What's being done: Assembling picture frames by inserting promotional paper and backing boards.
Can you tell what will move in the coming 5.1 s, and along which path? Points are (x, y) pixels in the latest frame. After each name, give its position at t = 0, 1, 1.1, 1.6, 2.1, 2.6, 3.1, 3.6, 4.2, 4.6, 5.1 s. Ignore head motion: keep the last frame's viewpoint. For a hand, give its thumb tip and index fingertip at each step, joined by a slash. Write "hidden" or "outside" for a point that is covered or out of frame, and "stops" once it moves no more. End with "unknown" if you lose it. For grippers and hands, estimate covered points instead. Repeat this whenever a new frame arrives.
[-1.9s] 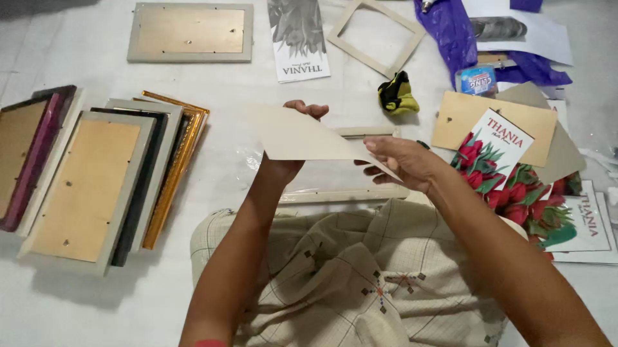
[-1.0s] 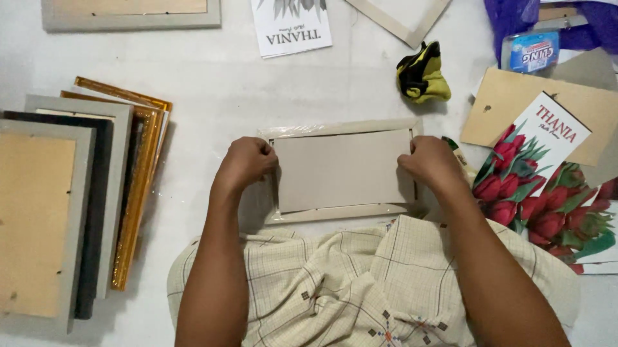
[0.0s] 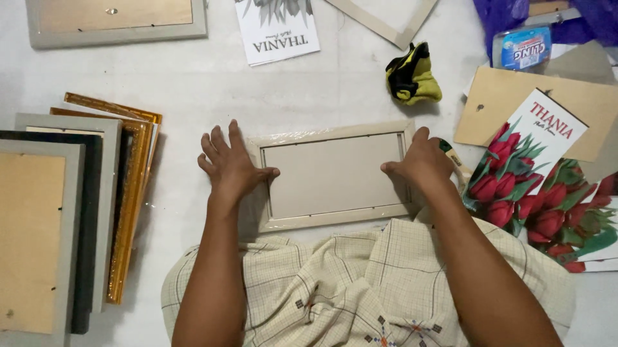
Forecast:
clear plastic film: hidden (230, 185) (228, 187) (225, 194) (218, 171) (267, 185) (270, 175) (267, 177) (255, 182) (293, 171) (303, 175)
left hand: (276, 175)/(232, 123) (226, 177)/(188, 174) (227, 182)/(194, 180) (218, 182)/(204, 185) (221, 173)/(216, 181) (236, 150)/(232, 150) (247, 175)/(231, 160) (246, 172)/(235, 160) (241, 161)/(244, 171) (285, 149)/(292, 144) (259, 145)/(251, 139)
right hand: (388, 164)/(418, 144) (433, 240)/(420, 229) outside unknown

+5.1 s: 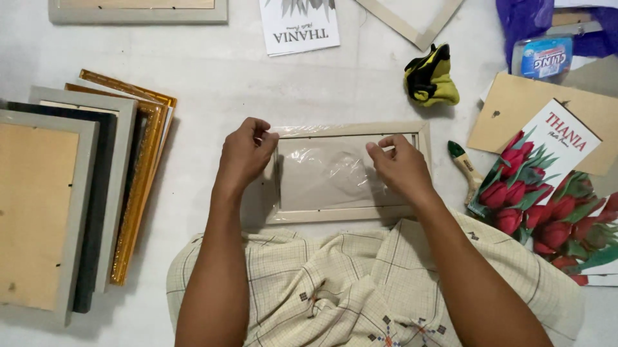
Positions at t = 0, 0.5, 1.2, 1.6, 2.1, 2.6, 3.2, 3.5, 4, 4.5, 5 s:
clear plastic film: (326, 173) (329, 172) (331, 168) (335, 166) (338, 168) (348, 168) (342, 165) (342, 166) stops
left hand: (280, 140)/(272, 132) (275, 149)/(268, 144) (278, 149)/(270, 144) (278, 150)/(270, 143) (277, 146)/(268, 138) (306, 153)/(301, 136) (274, 136)/(264, 113) (271, 136)/(259, 114) (262, 150)/(245, 131) (271, 165)/(251, 158) (275, 175)/(252, 157)
right hand: (369, 153)/(379, 152) (375, 152)/(383, 153) (380, 143)/(388, 144) (391, 148)/(394, 150) (399, 160)/(398, 154) (415, 137)/(409, 132) (398, 131)/(394, 134) (402, 138)/(402, 148) (420, 143)/(426, 157) (387, 168)/(437, 155) (389, 166)/(434, 154)

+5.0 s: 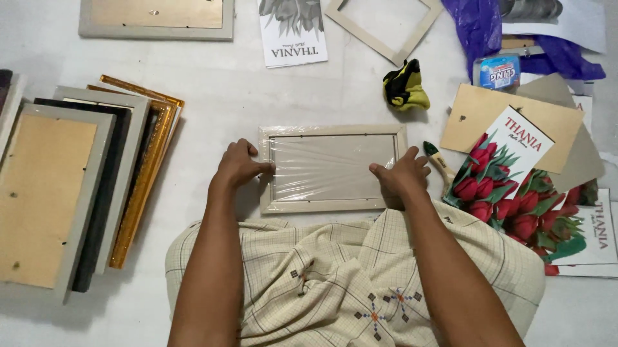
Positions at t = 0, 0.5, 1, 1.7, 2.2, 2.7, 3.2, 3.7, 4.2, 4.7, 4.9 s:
beige picture frame: (333, 169) (332, 168) (330, 165) (320, 152) (317, 155) (315, 154) (317, 154) (318, 155) (325, 155) stops
clear plastic film: (330, 168) (331, 169) (329, 167) (321, 152) (319, 152) (321, 148) (322, 148) (322, 152) stops
tan backing board: (492, 119) (492, 119) (492, 119) (492, 119) (492, 119) (492, 119) (492, 119) (492, 119) (492, 119) (510, 122) (519, 127)
red tulip THANIA paper: (499, 163) (499, 163) (499, 163) (499, 163) (499, 163) (499, 163) (499, 163) (499, 163) (499, 163) (499, 163) (516, 167)
left hand: (274, 169)/(255, 156) (268, 171)/(265, 164) (267, 167)/(265, 163) (282, 154)/(274, 134) (311, 168)/(306, 139) (317, 168)/(312, 136) (320, 167)/(315, 134) (323, 167)/(314, 132) (306, 137)/(292, 111) stops
right hand: (372, 164)/(409, 156) (377, 167)/(408, 157) (380, 165)/(407, 154) (383, 153)/(397, 143) (383, 153)/(391, 152) (364, 158)/(384, 148) (348, 160)/(364, 142) (375, 140)/(385, 130) (433, 133)/(457, 128) (449, 136)/(484, 113) (459, 139)/(494, 115)

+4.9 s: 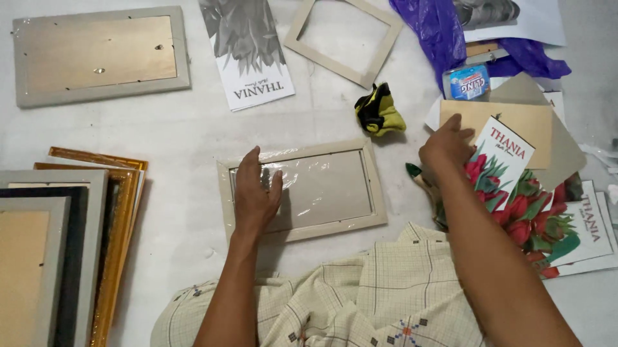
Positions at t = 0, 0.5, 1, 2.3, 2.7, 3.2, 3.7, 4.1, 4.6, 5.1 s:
beige picture frame: (302, 192) (300, 193) (305, 218) (305, 218) (302, 195) (302, 197) (297, 202) stops
tan backing board: (488, 127) (525, 83) (422, 67) (241, 210) (251, 199) (253, 198) (249, 201) (247, 202) (259, 204) (254, 207)
red tulip THANIA paper: (492, 169) (493, 180) (493, 197) stops
left hand: (279, 173)/(259, 149) (276, 175)/(256, 151) (336, 215)/(310, 158) (157, 215)/(169, 206) (185, 190)/(191, 189) (177, 184)/(180, 186) (180, 188)/(182, 192) (201, 205)/(173, 200) (223, 210)/(184, 203) (219, 219)/(178, 208)
right hand: (433, 148)/(462, 120) (515, 114)/(526, 93) (449, 139)/(464, 108) (399, 174)/(402, 149) (354, 177)/(380, 155) (340, 186)/(372, 156) (344, 194)/(369, 168) stops

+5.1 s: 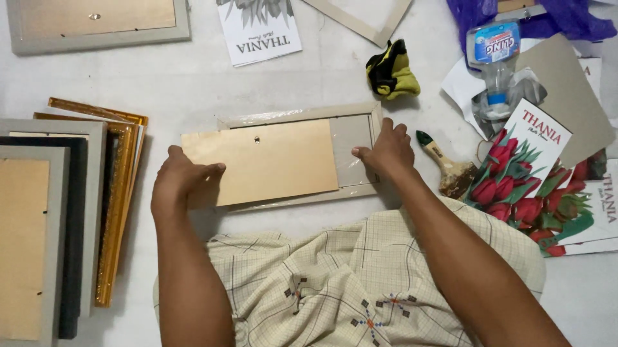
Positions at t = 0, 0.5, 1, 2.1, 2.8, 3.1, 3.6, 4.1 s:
tan backing board: (261, 162) (258, 161) (263, 159) (269, 160) stops
left hand: (224, 172)/(184, 159) (224, 168)/(180, 160) (227, 164)/(184, 158) (234, 164)/(191, 159) (273, 156)/(264, 127) (273, 155)/(265, 126) (267, 153)/(261, 131) (238, 168)/(188, 153)

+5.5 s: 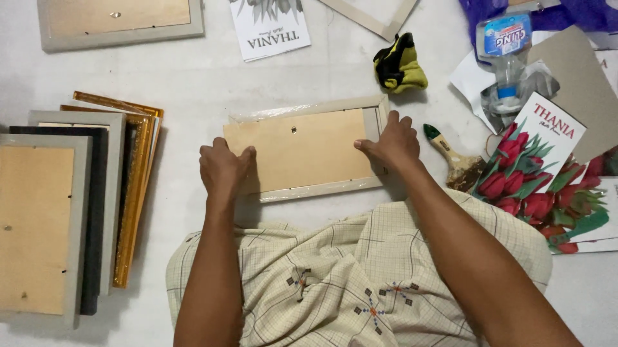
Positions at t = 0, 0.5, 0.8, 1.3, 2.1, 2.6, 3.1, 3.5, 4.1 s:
tan backing board: (297, 149) (299, 150) (303, 151) (310, 150) (311, 146) (308, 148) (310, 144) (308, 144) (311, 138)
left hand: (254, 151)/(225, 149) (253, 153)/(227, 149) (254, 156)/(233, 157) (263, 158)/(243, 159) (247, 174)/(224, 143) (265, 197)/(235, 151) (260, 191)/(239, 156) (266, 176)/(269, 152) (268, 168)/(275, 150)
right hand: (356, 143)/(391, 121) (359, 142)/(391, 120) (362, 142)/(392, 119) (368, 142)/(389, 119) (368, 137)/(391, 113) (302, 179)/(306, 156) (302, 178)/(307, 153) (301, 181)/(310, 171) (284, 185)/(283, 193)

